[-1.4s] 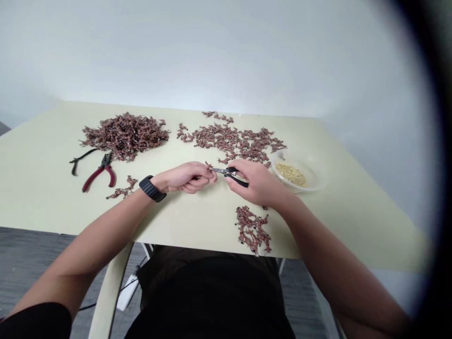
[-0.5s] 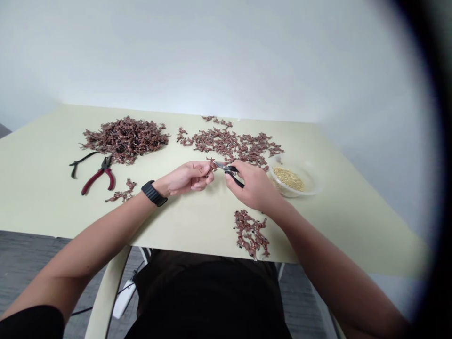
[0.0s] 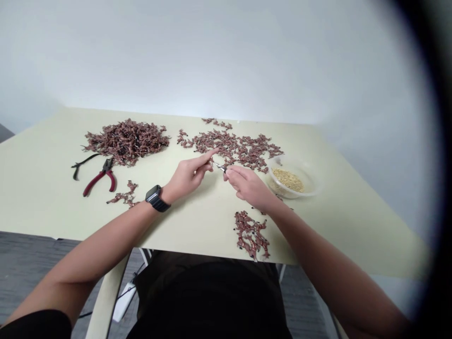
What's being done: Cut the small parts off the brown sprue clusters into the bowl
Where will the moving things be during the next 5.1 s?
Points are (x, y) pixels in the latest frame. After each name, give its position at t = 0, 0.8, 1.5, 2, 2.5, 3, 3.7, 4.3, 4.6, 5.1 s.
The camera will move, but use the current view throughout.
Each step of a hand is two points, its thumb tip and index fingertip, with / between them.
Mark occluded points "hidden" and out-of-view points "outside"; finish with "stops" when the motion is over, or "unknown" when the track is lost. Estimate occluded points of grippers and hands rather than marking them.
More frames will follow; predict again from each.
black-handled pliers: (224, 169) (231, 170) (233, 166) (232, 170) (232, 171) (231, 174) (232, 171) (227, 170) (235, 168) (233, 171)
left hand: (210, 167)/(218, 151) (212, 164)/(222, 164) (214, 165)/(222, 157) (213, 165)/(223, 162) (213, 164)/(223, 163) (212, 173)/(223, 162) (215, 165)/(225, 164) (214, 173)/(224, 160) (215, 166)/(223, 157) (215, 166)/(225, 162)
right hand: (228, 170)/(229, 181) (231, 178)/(232, 175) (231, 171)/(235, 175) (229, 176)/(234, 178) (229, 177)/(234, 178) (231, 169)/(235, 184) (230, 178)/(233, 177) (231, 172)/(236, 184) (232, 171)/(239, 179) (230, 177)/(233, 178)

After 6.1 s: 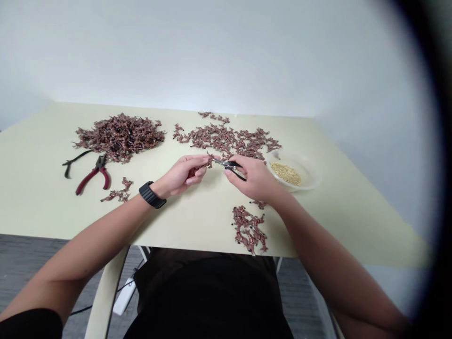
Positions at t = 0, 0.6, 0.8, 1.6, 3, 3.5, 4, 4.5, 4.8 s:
left hand: (210, 160)/(220, 160) (205, 162)/(209, 164) (205, 161)/(213, 163) (210, 158)/(216, 149) (210, 162)/(209, 170) (205, 167)/(213, 150) (211, 159)/(218, 155) stops
right hand: (227, 172)/(230, 172) (227, 176)/(226, 168) (228, 177)/(227, 171) (226, 167)/(230, 170) (230, 175)/(230, 173) (220, 164)/(222, 178) (227, 167)/(230, 169) stops

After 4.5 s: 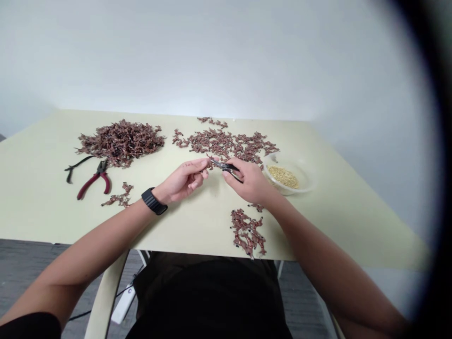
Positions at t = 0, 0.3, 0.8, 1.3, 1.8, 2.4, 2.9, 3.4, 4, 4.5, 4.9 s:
left hand: (207, 163)/(215, 161) (207, 162)/(215, 159) (210, 167)/(212, 150) (211, 165)/(215, 154) (211, 164)/(218, 159) (212, 169)/(213, 153) (210, 164)/(214, 154) (210, 165)/(218, 158) (204, 168)/(213, 153) (209, 165)/(213, 168) (210, 164)/(217, 160)

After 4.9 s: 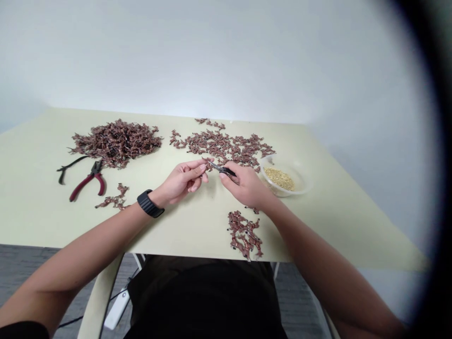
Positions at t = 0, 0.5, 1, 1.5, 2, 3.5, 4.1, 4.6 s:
left hand: (207, 166)/(215, 162) (209, 169)/(210, 155) (211, 169)/(214, 162) (207, 178)/(206, 173) (206, 169)/(209, 171) (204, 164)/(213, 167) (206, 170)/(210, 159) (206, 167)/(211, 172)
right hand: (221, 175)/(225, 180) (216, 173)/(222, 183) (225, 163)/(226, 175) (219, 177)/(219, 172) (220, 178)/(219, 172) (219, 179)/(219, 174) (217, 178)/(223, 184) (221, 177)/(223, 175)

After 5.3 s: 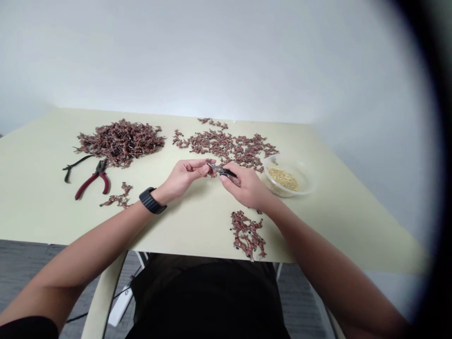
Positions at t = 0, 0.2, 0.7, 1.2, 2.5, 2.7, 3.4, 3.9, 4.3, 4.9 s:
brown sprue cluster: (210, 169) (206, 163) (208, 170) (206, 171) (210, 172) (210, 172) (206, 163) (211, 173) (212, 170) (203, 161)
left hand: (210, 167)/(215, 167) (210, 170)/(213, 157) (207, 163)/(212, 171) (207, 166)/(210, 174) (210, 166)/(213, 177) (210, 166)/(215, 175) (212, 172)/(211, 156) (210, 167)/(219, 165) (213, 169)/(216, 159) (209, 165)/(208, 151)

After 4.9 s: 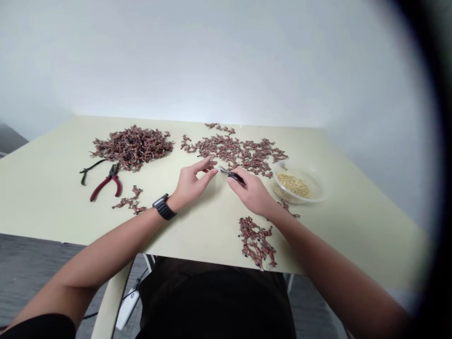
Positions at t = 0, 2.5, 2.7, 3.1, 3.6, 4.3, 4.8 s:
black-handled pliers: (232, 175) (240, 191) stops
brown sprue cluster: (136, 191) hidden (138, 174) (179, 159) (232, 175) (229, 180) (225, 184)
right hand: (228, 180)/(229, 182) (288, 177)/(284, 178) (286, 177)/(283, 180) (283, 163)/(281, 165) (236, 181)/(236, 184) (232, 185)/(231, 186) (233, 183)/(230, 186)

